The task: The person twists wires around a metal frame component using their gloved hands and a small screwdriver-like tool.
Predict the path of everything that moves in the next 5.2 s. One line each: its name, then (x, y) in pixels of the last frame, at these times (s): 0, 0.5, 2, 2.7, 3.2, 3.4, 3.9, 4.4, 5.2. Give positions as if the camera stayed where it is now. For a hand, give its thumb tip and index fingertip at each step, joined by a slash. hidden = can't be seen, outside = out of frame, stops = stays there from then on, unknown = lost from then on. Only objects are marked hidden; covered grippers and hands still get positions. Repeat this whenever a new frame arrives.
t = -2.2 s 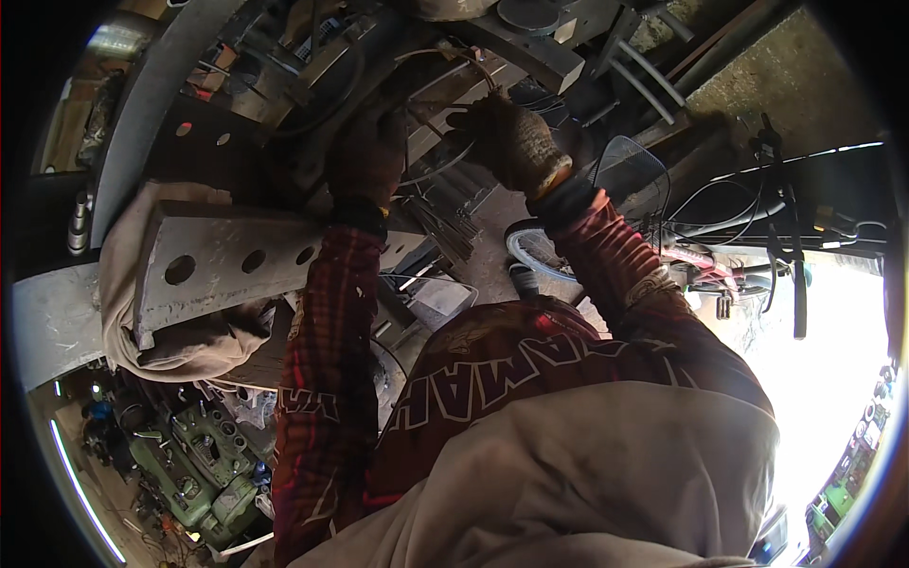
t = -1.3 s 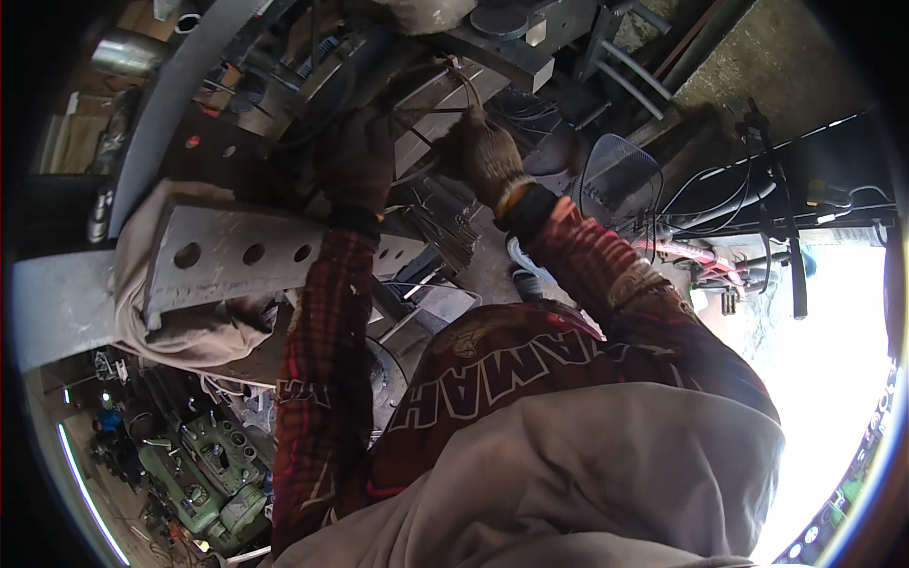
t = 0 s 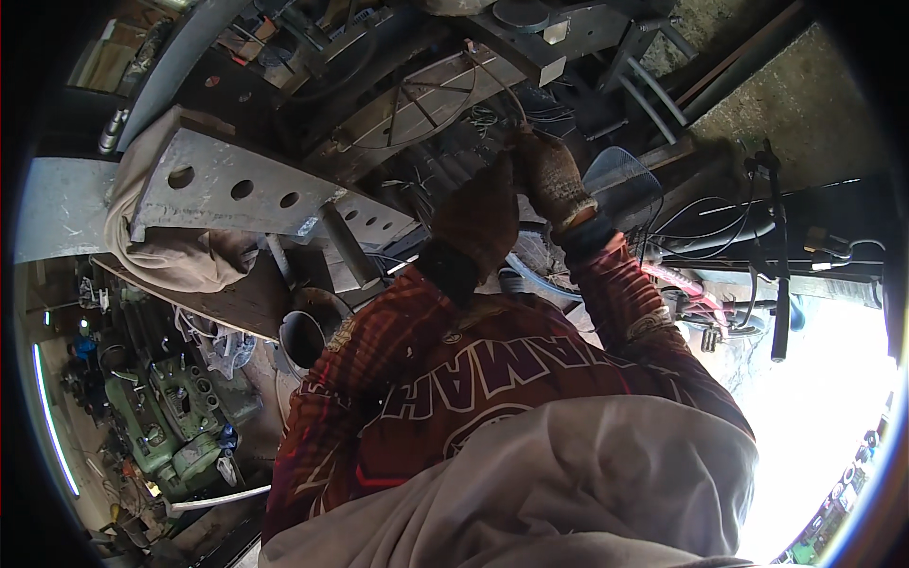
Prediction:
thin metal rod: (523, 119) (516, 125) (484, 96) stops
left hand: (514, 195)/(504, 161) (504, 190)/(504, 159) (458, 143)/(469, 108) (468, 133)/(466, 117) (450, 148)/(450, 130) (450, 146)/(449, 126) (448, 145)/(438, 123) (433, 156)/(421, 137) (437, 155)/(424, 134)
right hand: (513, 159)/(509, 138) (505, 127)/(505, 122) (479, 83)/(461, 79) (490, 81)/(465, 83) (489, 86)/(464, 86) (495, 91)/(464, 88) (490, 92)/(463, 91) (454, 132)/(444, 119) (453, 132)/(444, 121)

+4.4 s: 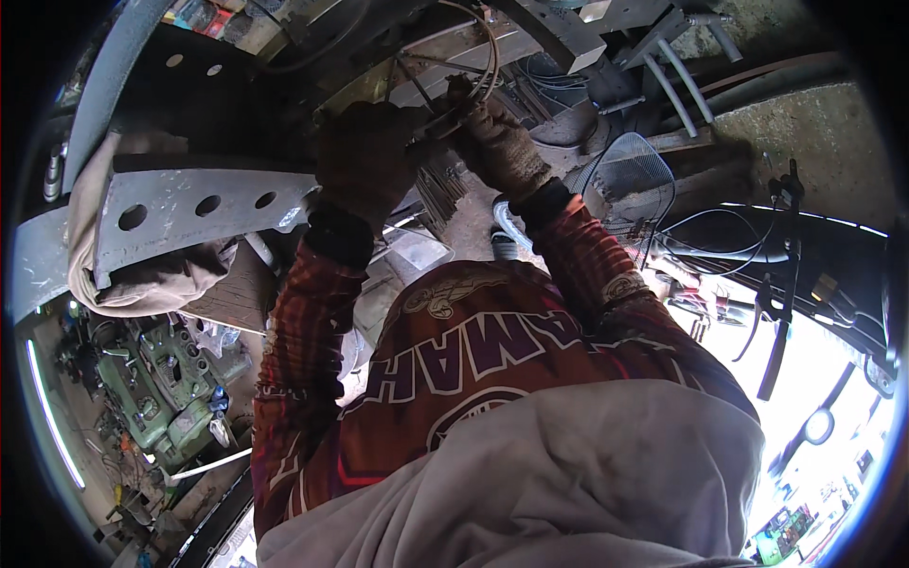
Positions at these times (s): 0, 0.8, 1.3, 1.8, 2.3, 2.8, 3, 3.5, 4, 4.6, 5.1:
thin metal rod: (496, 71) (497, 71) (495, 71) (489, 90) (427, 39) (423, 65) (431, 73) (511, 131) (511, 120) (490, 117) (462, 119)
left hand: (434, 145)/(421, 122) (439, 146)/(425, 119) (430, 149)/(428, 133) (411, 152)/(416, 133) (381, 148)/(399, 147) (366, 178)/(401, 172) (388, 183)/(398, 159) (431, 191)/(442, 167) (445, 170)/(451, 145) (423, 161)/(430, 140) (411, 169)/(386, 149)
right hand: (460, 116)/(448, 97) (459, 119)/(448, 102) (485, 78)/(468, 90) (515, 81)/(471, 101) (588, 83)/(527, 92) (577, 86)/(540, 64) (568, 82)/(528, 69) (499, 124)/(496, 96) (506, 116)/(502, 72) (489, 110)/(489, 81) (475, 89)/(480, 88)

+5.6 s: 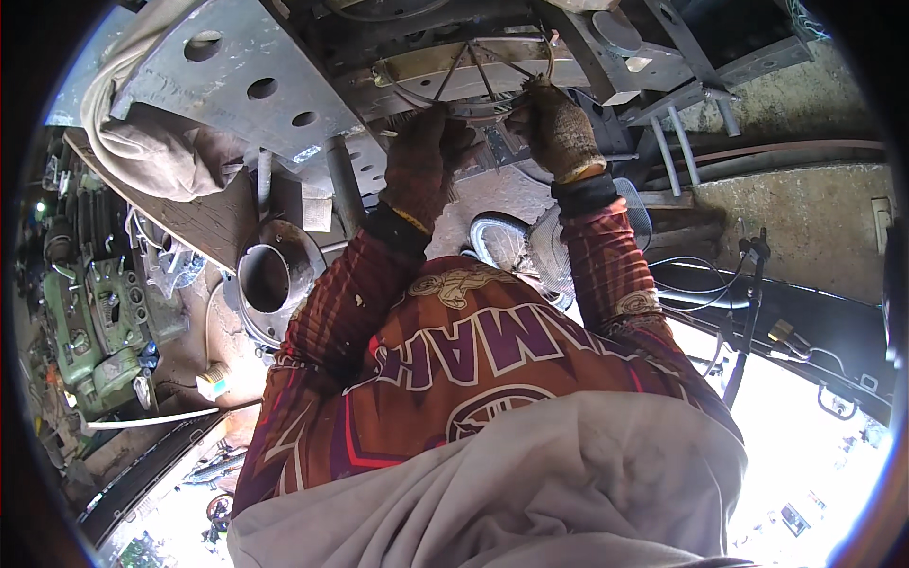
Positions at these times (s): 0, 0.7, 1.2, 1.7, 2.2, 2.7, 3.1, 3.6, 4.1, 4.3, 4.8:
thin metal rod: (490, 116) (493, 113) (492, 116) (481, 118) (484, 113) (507, 123) (511, 120) (538, 134) (566, 125) (551, 122) (545, 123)
left hand: (435, 115)/(448, 112) (458, 124)/(445, 92) (420, 101)/(445, 99) (446, 118)/(442, 94) (453, 123)/(443, 97) (447, 130)/(451, 115) (468, 139)/(461, 115) (478, 121)/(496, 133) (532, 166)/(525, 137) (514, 160)/(504, 149) (520, 148)/(516, 139)
right hand: (523, 108)/(517, 96) (494, 110)/(477, 103) (481, 118)/(477, 103) (485, 118)/(477, 112) (482, 115)/(475, 106) (535, 92)/(517, 96) (543, 90)/(523, 94) (543, 108)/(552, 90) (551, 126)/(538, 128) (544, 112)/(531, 110) (530, 119)/(532, 103)

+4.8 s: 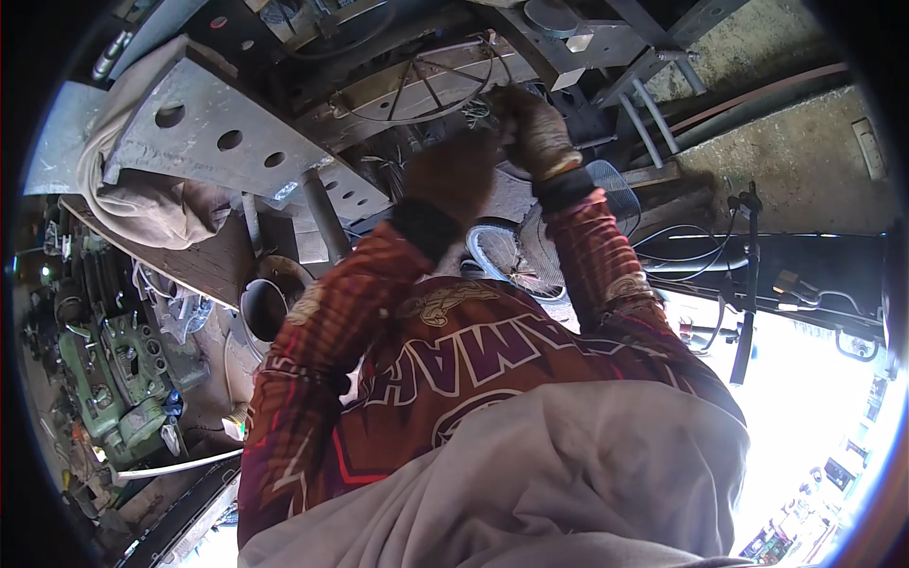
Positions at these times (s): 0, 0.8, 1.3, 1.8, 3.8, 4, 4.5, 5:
thin metal rod: (504, 121) (299, 157) (229, 279) (215, 309) hidden hidden hidden hidden
thin metal rod: hidden hidden hidden hidden hidden (448, 198) (458, 192) (525, 190)
left hand: (482, 150)/(478, 142) (250, 205)/(303, 191) (197, 337)/(244, 298) (230, 362)/(244, 343) (434, 132)/(404, 82) (435, 132)/(393, 83) (432, 132)/(413, 83) (438, 119)/(422, 71)
right hand: (491, 120)/(490, 104) (449, 85)/(424, 87) (304, 169)/(297, 169) (261, 215)/(269, 222) (478, 195)/(485, 198) (475, 189)/(481, 193) (453, 238)/(454, 243) (493, 314)/(484, 291)

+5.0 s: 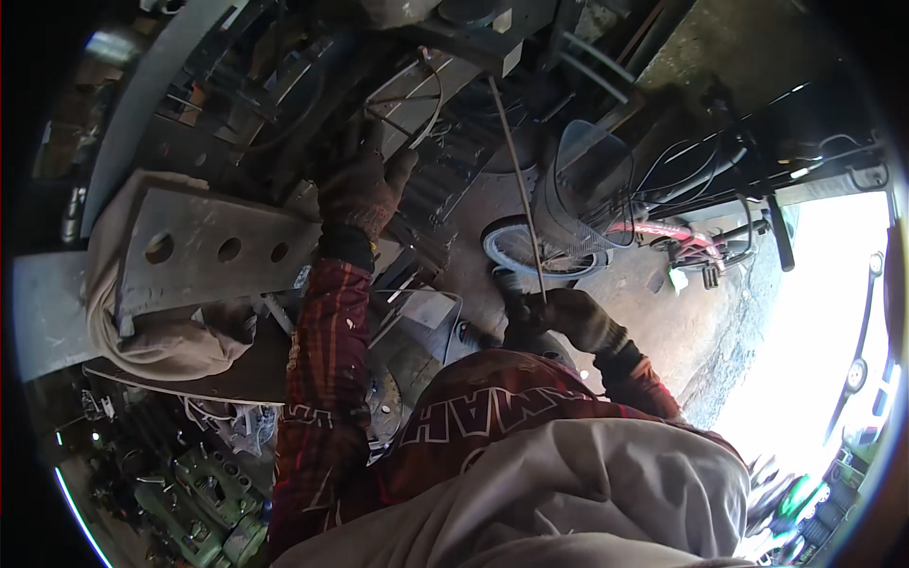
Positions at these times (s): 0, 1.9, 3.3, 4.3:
thin metal rod: (520, 182) (450, 115) (466, 116) (445, 89)
left hand: (410, 155)/(374, 117) (367, 115)/(351, 124) (368, 117)/(354, 118) (373, 120)/(363, 123)
right hand: (545, 309)/(526, 291) (437, 167)/(414, 171) (455, 159)/(447, 144) (405, 137)/(404, 125)

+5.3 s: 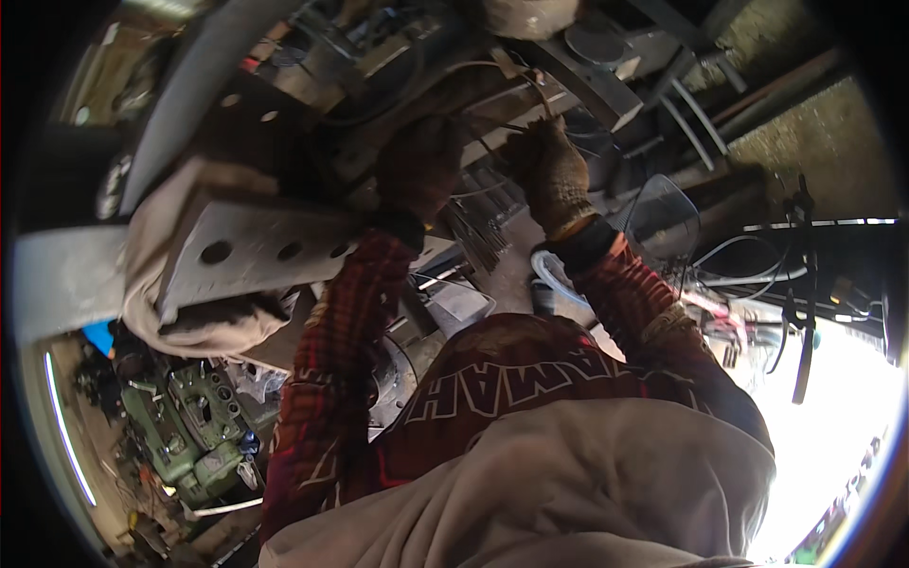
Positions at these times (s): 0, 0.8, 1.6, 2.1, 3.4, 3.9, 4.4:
thin metal rod: (544, 99) (517, 232) (590, 168) (577, 165) (538, 122) stops
left hand: (460, 137)/(449, 136) (508, 260)/(506, 242) (574, 246)/(569, 215) (560, 241)/(555, 216) (509, 201)/(508, 183) (509, 186)/(505, 168) (532, 188)/(539, 149)
right hand: (552, 117)/(521, 126) (532, 258)/(529, 222) (582, 200)/(574, 190) (570, 169)/(557, 170) (558, 98)/(507, 115) (548, 123)/(522, 121) (549, 123)/(524, 121)

